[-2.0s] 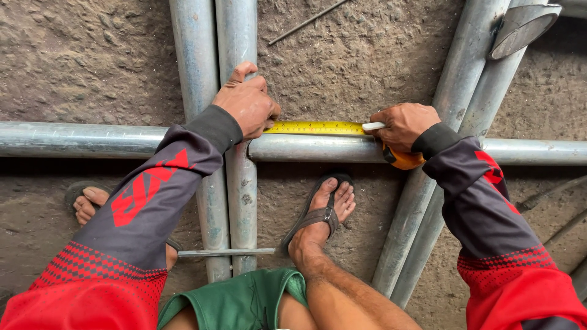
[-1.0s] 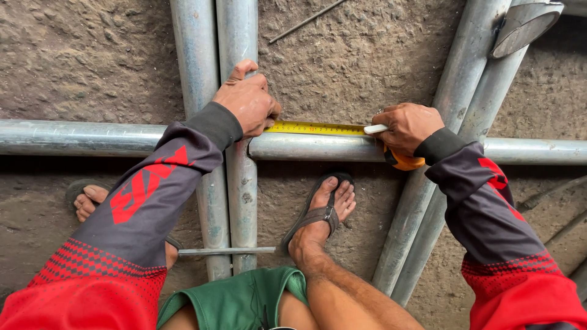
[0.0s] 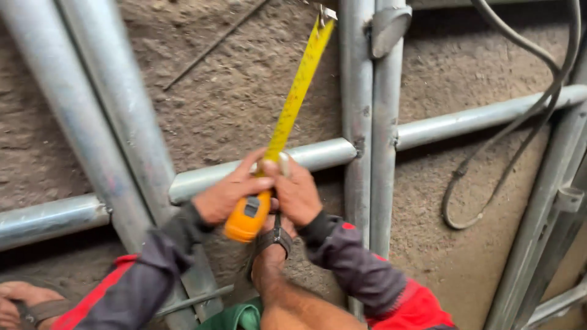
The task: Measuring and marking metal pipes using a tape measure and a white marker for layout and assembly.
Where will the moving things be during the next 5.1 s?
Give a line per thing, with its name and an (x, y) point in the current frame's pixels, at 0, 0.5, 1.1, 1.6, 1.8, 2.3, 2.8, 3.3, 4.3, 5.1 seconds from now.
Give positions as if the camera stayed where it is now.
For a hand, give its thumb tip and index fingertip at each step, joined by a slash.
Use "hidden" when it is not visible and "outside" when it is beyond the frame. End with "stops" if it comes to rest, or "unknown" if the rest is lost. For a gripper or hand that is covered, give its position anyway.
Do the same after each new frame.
orange tape measure with yellow blade: (249, 215) (194, 184) (214, 182) (210, 180) (177, 181) (196, 194) (103, 238) (145, 221) (245, 220) (122, 228)
white marker stick: (284, 164) (260, 193) (286, 183) (290, 185) (319, 162) (316, 127) (318, 128) (321, 130) (289, 162) (330, 133)
left hand: (268, 183)/(273, 155) (229, 144)/(220, 161) (247, 145)/(234, 165) (240, 140)/(228, 160) (204, 134)/(200, 158) (221, 151)/(220, 162) (128, 180)/(103, 197) (147, 174)/(133, 190) (244, 168)/(262, 188) (155, 177)/(155, 176)
right hand: (262, 163)/(261, 175) (241, 201)/(232, 203) (270, 187)/(260, 190) (273, 191)/(264, 197) (298, 166)/(291, 171) (318, 129)/(308, 117) (322, 131)/(328, 129) (320, 136)/(332, 132) (274, 167)/(267, 163) (332, 137)/(326, 128)

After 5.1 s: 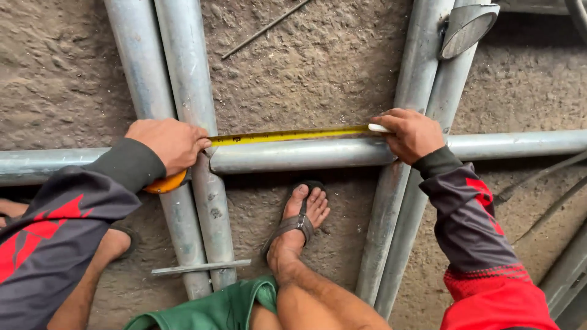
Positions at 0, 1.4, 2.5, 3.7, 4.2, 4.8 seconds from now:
orange tape measure with yellow blade: (167, 182) (192, 192) (164, 185) stops
left hand: (203, 139)/(202, 140) (206, 146)/(199, 157) (191, 138)/(169, 149) (192, 141)/(172, 158) (193, 142)/(172, 158) (194, 143)/(168, 161)
right hand: (382, 133)/(377, 123) (386, 132)/(385, 135) (381, 133)/(397, 131) (383, 131)/(389, 129) stops

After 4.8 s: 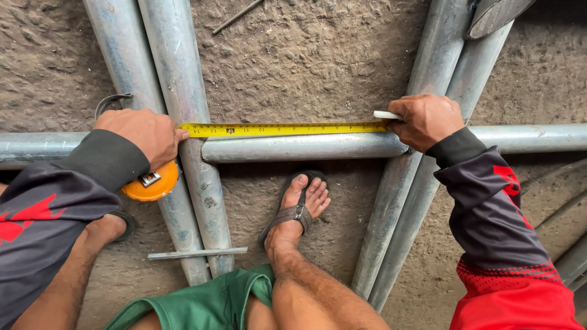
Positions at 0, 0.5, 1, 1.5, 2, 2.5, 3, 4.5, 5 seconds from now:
orange tape measure with yellow blade: (151, 182) (150, 180) (151, 180) (153, 181) (154, 179) (202, 219) (453, 209) (457, 185) (457, 184)
white marker stick: (386, 116) (387, 114) (388, 115) (386, 115) (387, 113) (394, 166) (447, 171) (432, 144) (434, 142)
left hand: (185, 132)/(158, 151) (185, 131)/(158, 149) (187, 131)/(159, 147) (185, 135)/(160, 146) (184, 132)/(160, 148) (222, 147)/(234, 180) (278, 127)/(243, 79) (246, 129)/(253, 124) (246, 128)/(246, 123)
right hand: (392, 123)/(399, 121) (392, 123)/(404, 121) (393, 123)/(400, 121) (390, 125)/(399, 120) (389, 126)/(400, 119) (362, 161)/(350, 156) (422, 178)/(419, 186) (424, 145)/(431, 142) (423, 144)/(434, 140)

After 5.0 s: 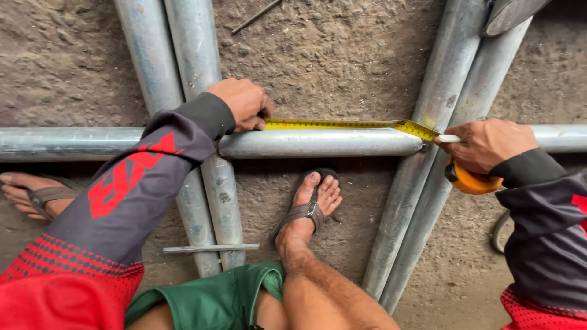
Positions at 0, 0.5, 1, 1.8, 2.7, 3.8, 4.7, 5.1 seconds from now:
orange tape measure with yellow blade: (473, 180) (478, 180) (456, 196) (150, 176) (131, 168) (121, 164) (308, 127) (307, 126)
white marker stick: (449, 138) (452, 141) (449, 156) (415, 144) (361, 118) stops
left hand: (261, 125)/(261, 119) (262, 124)/(252, 120) (274, 50)/(242, 0) (191, 140)/(172, 155) (271, 149)/(272, 114) (270, 129)/(268, 124) (268, 130)/(269, 123) (272, 125)/(272, 122)
right hand: (438, 140)/(449, 137) (443, 140)/(449, 137) (427, 160)/(427, 173) (381, 145)/(386, 140) (344, 127)/(348, 124) (344, 128)/(348, 123) (346, 130)/(351, 122) (345, 128)/(345, 121)

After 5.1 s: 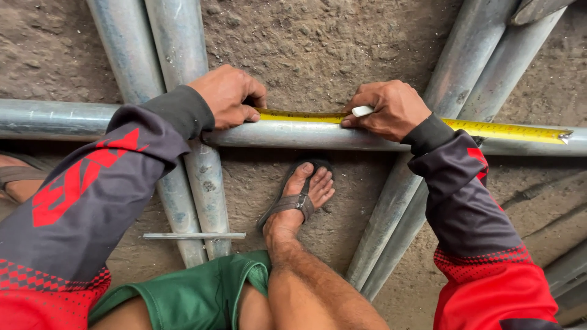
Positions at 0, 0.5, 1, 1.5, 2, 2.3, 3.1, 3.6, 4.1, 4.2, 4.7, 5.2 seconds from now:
orange tape measure with yellow blade: (301, 116) (314, 118) (317, 118) (324, 120) (339, 120) (333, 117) (76, 151) (72, 150) (75, 150) (72, 148) (72, 151) (61, 149)
white marker stick: (362, 111) (390, 116) (389, 114) (421, 119) (327, 176) (377, 169) (375, 155) (358, 124) (349, 127) (345, 123) (400, 126) (411, 114)
right hand: (343, 121)/(343, 113) (376, 120)/(377, 117) (375, 122)/(378, 116) (393, 121)/(393, 101) (329, 183)/(339, 130) (367, 173)/(379, 127) (408, 139)/(354, 131) (326, 114)/(330, 117) (323, 119)/(330, 125) (324, 130)/(333, 135) (377, 117)/(377, 105) (378, 110)/(383, 110)

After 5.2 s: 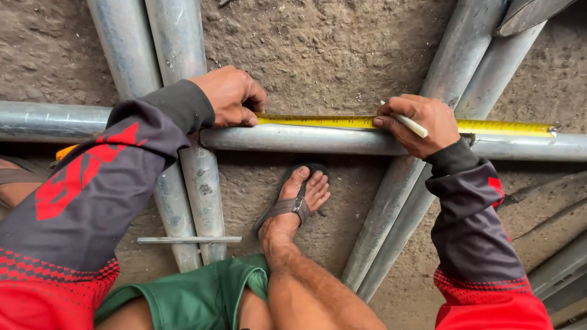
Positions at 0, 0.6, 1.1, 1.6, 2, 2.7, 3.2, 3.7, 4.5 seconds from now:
orange tape measure with yellow blade: (66, 153) (312, 124) (70, 133) (69, 138) (72, 144) (82, 130) (91, 140) (98, 137) (96, 141)
white marker stick: (407, 122) (407, 126) (403, 131) (272, 173) (278, 170) (397, 132) (398, 123) (379, 125) (396, 122)
left hand: (259, 120)/(260, 117) (254, 128)/(255, 117) (254, 126)/(250, 114) (259, 125)/(260, 113) (259, 121)/(260, 111) (259, 123)/(257, 118) (261, 120)/(256, 115) (276, 130)/(279, 121) (265, 119)/(262, 115)
right hand: (376, 117)/(380, 118) (375, 125)/(383, 125) (375, 125)/(377, 122) (264, 170)/(268, 162) (269, 163)/(274, 154) (360, 132)/(384, 122) (366, 121)/(383, 115) (344, 125)/(356, 117) (371, 123)/(384, 114)

